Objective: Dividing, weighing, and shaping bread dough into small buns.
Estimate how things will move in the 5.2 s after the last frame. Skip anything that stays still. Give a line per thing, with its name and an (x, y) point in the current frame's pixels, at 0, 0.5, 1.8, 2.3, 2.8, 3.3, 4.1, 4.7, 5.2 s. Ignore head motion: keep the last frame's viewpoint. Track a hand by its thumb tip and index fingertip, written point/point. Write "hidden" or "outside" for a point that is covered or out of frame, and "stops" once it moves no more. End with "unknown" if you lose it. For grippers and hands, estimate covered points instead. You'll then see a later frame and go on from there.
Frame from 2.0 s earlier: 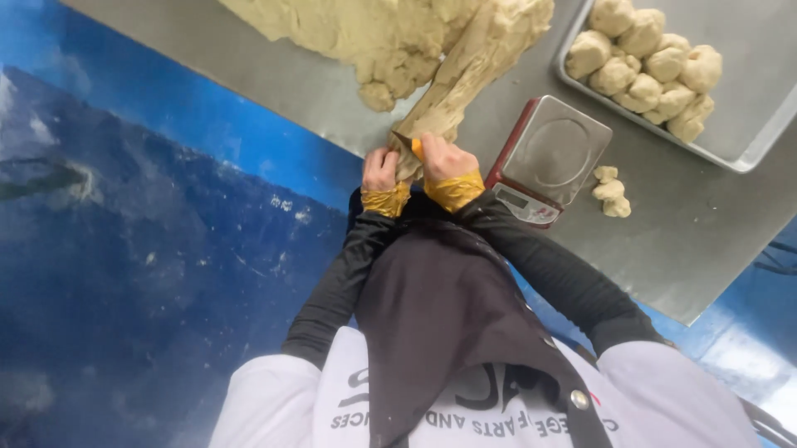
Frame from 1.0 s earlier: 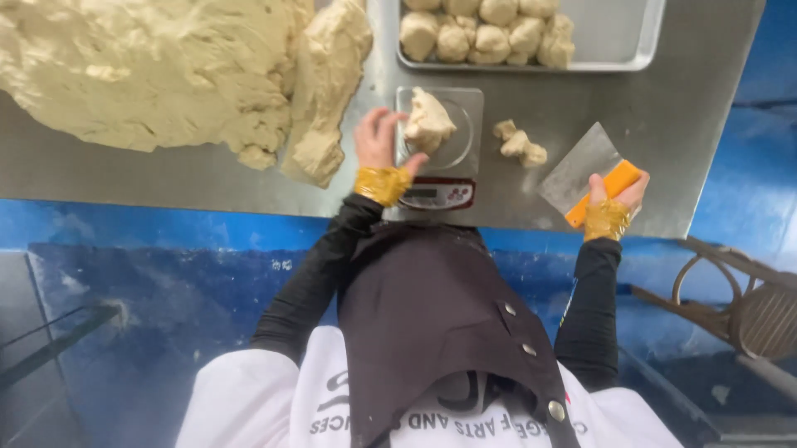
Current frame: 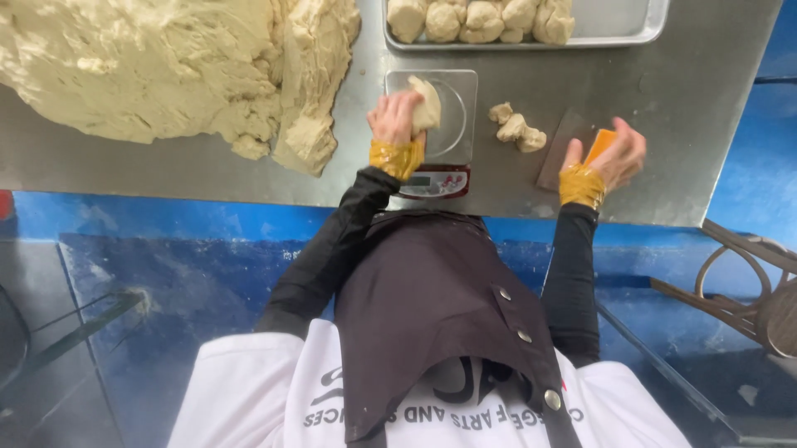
dough scraper with orange handle: (578, 152) (578, 153) (578, 153) (578, 153) (578, 153) (578, 153) (578, 153) (578, 153) (566, 140)
long strip of dough: (314, 80) (314, 80) (314, 80) (314, 80) (314, 80) (314, 80) (314, 80) (314, 80) (296, 72)
dough portion: (422, 106) (433, 152) (406, 106) (370, 134) (403, 104) (577, 115) outside outside outside
left hand: (423, 134)/(421, 99) (442, 176)/(438, 121) (331, 128)/(325, 112) (337, 112)/(381, 97) (387, 69)/(435, 56) (572, 42)/(576, 15) (560, 36)/(567, 18) (558, 8)/outside (302, 158)/(252, 137)
right hand: (573, 147)/(612, 123) (432, 149)/(432, 135) (383, 127)/(402, 71) (350, 141)/(353, 113) (401, 133)/(389, 111) (614, 85)/(609, 71) outside outside (528, 163)/(599, 130)

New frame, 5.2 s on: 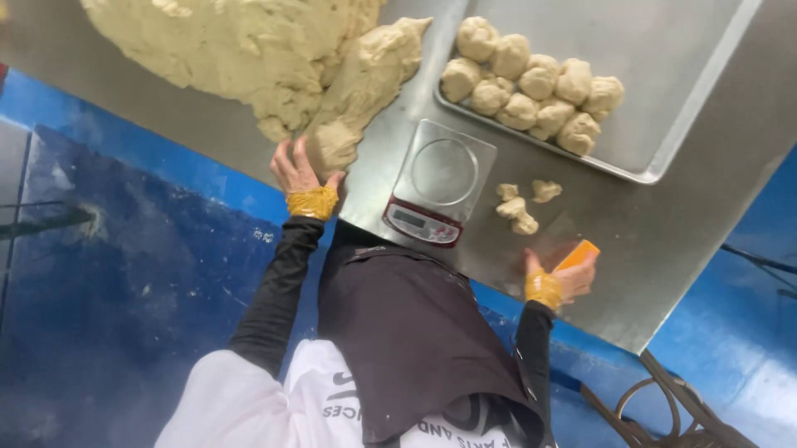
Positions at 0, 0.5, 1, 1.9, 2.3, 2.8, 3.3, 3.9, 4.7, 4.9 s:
dough scraper with orange handle: (567, 249) (432, 190) (246, 130) (622, 258) (622, 269) stops
long strip of dough: (366, 93) (375, 90) (394, 91) stops
dough portion: hidden hidden (327, 177) (481, 166) (481, 166) (481, 166) (481, 166) (495, 174) (432, 209) (435, 174)
small dough scrap: (545, 190) (545, 190) (545, 190) (545, 190) (571, 187) hidden hidden hidden hidden hidden
tiny dough scrap: (507, 192) (507, 192) (507, 192) (507, 192) (507, 192) (522, 182) (540, 172) (534, 184) stops
left hand: (346, 171)/(314, 135) (326, 181)/(311, 158) (316, 202)/(304, 181) (420, 186)/(416, 161) (403, 183)/(400, 165) (395, 188)/(394, 170) (400, 184)/(401, 167) (497, 191)/(519, 162) (412, 116)/(461, 120) (419, 118)/(469, 126)
right hand: (527, 254)/(595, 252) (459, 206)/(481, 190) (309, 138)/(311, 124) (615, 261)/(645, 266) (566, 186)/(578, 173) (502, 171)/(514, 157) (533, 172)/(547, 172) (530, 187)/(543, 175) (444, 154)/(443, 125) (438, 143)/(420, 131)

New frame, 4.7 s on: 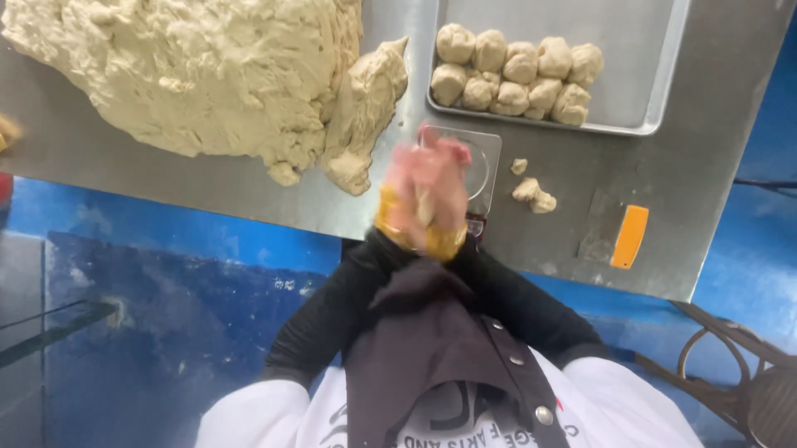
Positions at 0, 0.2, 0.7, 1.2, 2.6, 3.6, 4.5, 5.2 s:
dough scraper with orange handle: (615, 231) (615, 231) (615, 231) (615, 231) (274, 198) (587, 175) (330, 165) (378, 166)
long strip of dough: (366, 115) (366, 115) (366, 115) (366, 115) (357, 98) (378, 91) (368, 100) (381, 99)
dough portion: (426, 199) (421, 167) (442, 143) outside stops
dough portion: hidden hidden hidden hidden (353, 202) (481, 150) stops
left hand: (381, 119)/(427, 110) (388, 119)/(436, 114) (408, 120)/(411, 105) (339, 174)/(342, 158) (332, 212)/(318, 194) (378, 165)/(356, 143) (337, 175)/(334, 160) (357, 201)/(343, 181)
right hand: (417, 146)/(408, 120) (409, 137)/(389, 130) (420, 127)/(422, 122) outside (318, 197)/(304, 180) (586, 182)/(626, 168) (369, 168)/(368, 141) (413, 172)/(428, 143)

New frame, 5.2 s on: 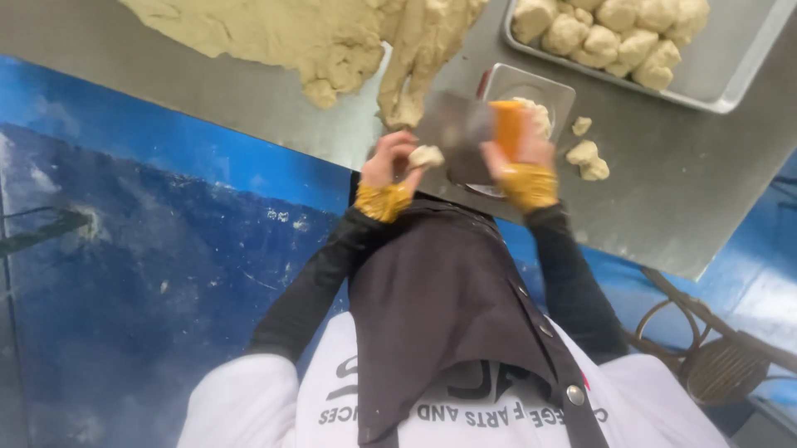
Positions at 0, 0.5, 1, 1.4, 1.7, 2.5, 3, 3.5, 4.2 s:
dough scraper with orange handle: (473, 133) (659, 217) (680, 222) (680, 222) (680, 222) (680, 222) (680, 222) (680, 222) (658, 182)
long strip of dough: (426, 52) (426, 52) (426, 52) (426, 52) (426, 52) (426, 52) (426, 52) (426, 52) (440, 18)
dough portion: (536, 117) (536, 117) (536, 117) (536, 117) (545, 113) (495, 123) (611, 61) outside hidden
left hand: (422, 166)/(412, 141) (531, 164)/(543, 132) (470, 148)/(471, 132) (465, 159)/(466, 144) (488, 136)/(491, 130) (513, 91)/(552, 85) (547, 94)/(550, 73) (398, 118)/(394, 110) (415, 102)/(400, 75)
right hand: (489, 145)/(514, 115) (652, 220)/(683, 220) (597, 141)/(615, 124) (598, 146)/(613, 108) (545, 109)/(553, 98) (536, 149)/(542, 125) (672, 64)/(614, 49) (662, 43)/(682, 26) (644, 193)/(662, 189)

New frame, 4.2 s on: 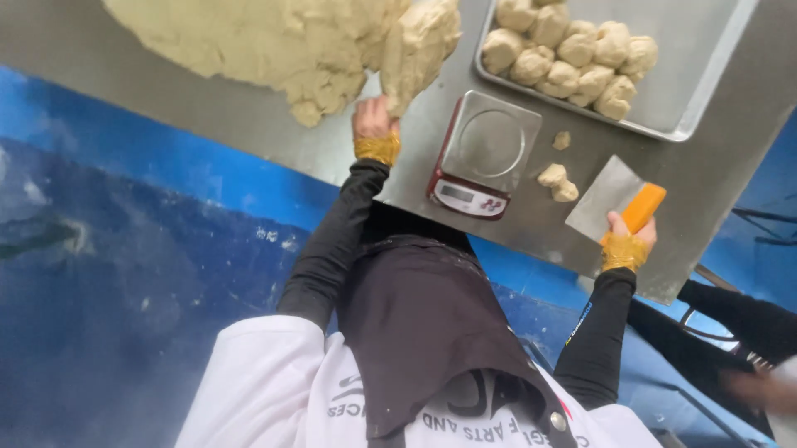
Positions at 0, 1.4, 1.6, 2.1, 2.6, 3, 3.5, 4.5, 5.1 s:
dough scraper with orange handle: (616, 204) (658, 262) (658, 239) (710, 227) (678, 220) (671, 212) stops
dough portion: hidden (494, 159) (494, 159) (494, 159) (494, 159) (494, 159) (493, 137) (494, 128) outside
tiny dough scrap: (562, 141) (562, 141) (562, 141) (562, 141) (562, 141) (566, 152) (572, 157) stops
lumpy dough scrap: (558, 183) (558, 183) (572, 206) (564, 200) stops
left hand: (394, 125)/(380, 101) (586, 209)/(608, 195) (567, 209)/(571, 203) (566, 185)/(568, 172) (490, 167)/(497, 147) (448, 175)/(453, 159) (437, 146)/(445, 143) (480, 74)/(523, 81) (482, 94)/(492, 83)
right hand: (606, 215)/(623, 212) (614, 268)/(644, 268) (598, 250)/(625, 240) (636, 238)/(667, 231) (619, 216)/(657, 204) (572, 158)/(577, 147) (486, 137)/(493, 123) (510, 124)/(508, 108) (633, 19)/outside

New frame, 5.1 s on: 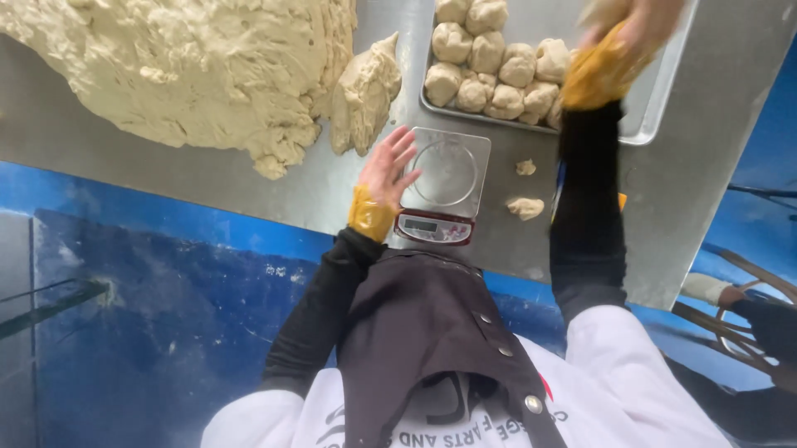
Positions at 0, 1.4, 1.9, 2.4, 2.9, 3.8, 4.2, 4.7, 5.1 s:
dough scraper with orange handle: (620, 202) (310, 185) (291, 176) (248, 194) (507, 155) (404, 179) (294, 162) (587, 157) (617, 216)
long strip of dough: (365, 96) (357, 110) (354, 112) (356, 119) (356, 119) (368, 120) (372, 114) stops
dough portion: (605, 15) (452, 46) (452, 46) (452, 46) hidden hidden hidden hidden hidden
dough portion: hidden hidden (328, 179) (321, 207) (436, 179) (461, 167) (471, 162) stops
left hand: (381, 147)/(400, 129) (330, 203)/(325, 186) (322, 216)/(304, 192) (319, 224)/(311, 208) (407, 215)/(397, 184) (350, 183)/(343, 178) (339, 194)/(331, 189) (463, 185)/(456, 168) (423, 192)/(417, 170)
right hand: (511, 50)/(520, 25) (368, 191)/(358, 166) (342, 178)/(333, 153) (302, 182)/(291, 168) (514, 166)/(545, 141) (432, 177)/(445, 148) (335, 174)/(323, 146) (581, 169)/(617, 155) (620, 220)/(629, 216)

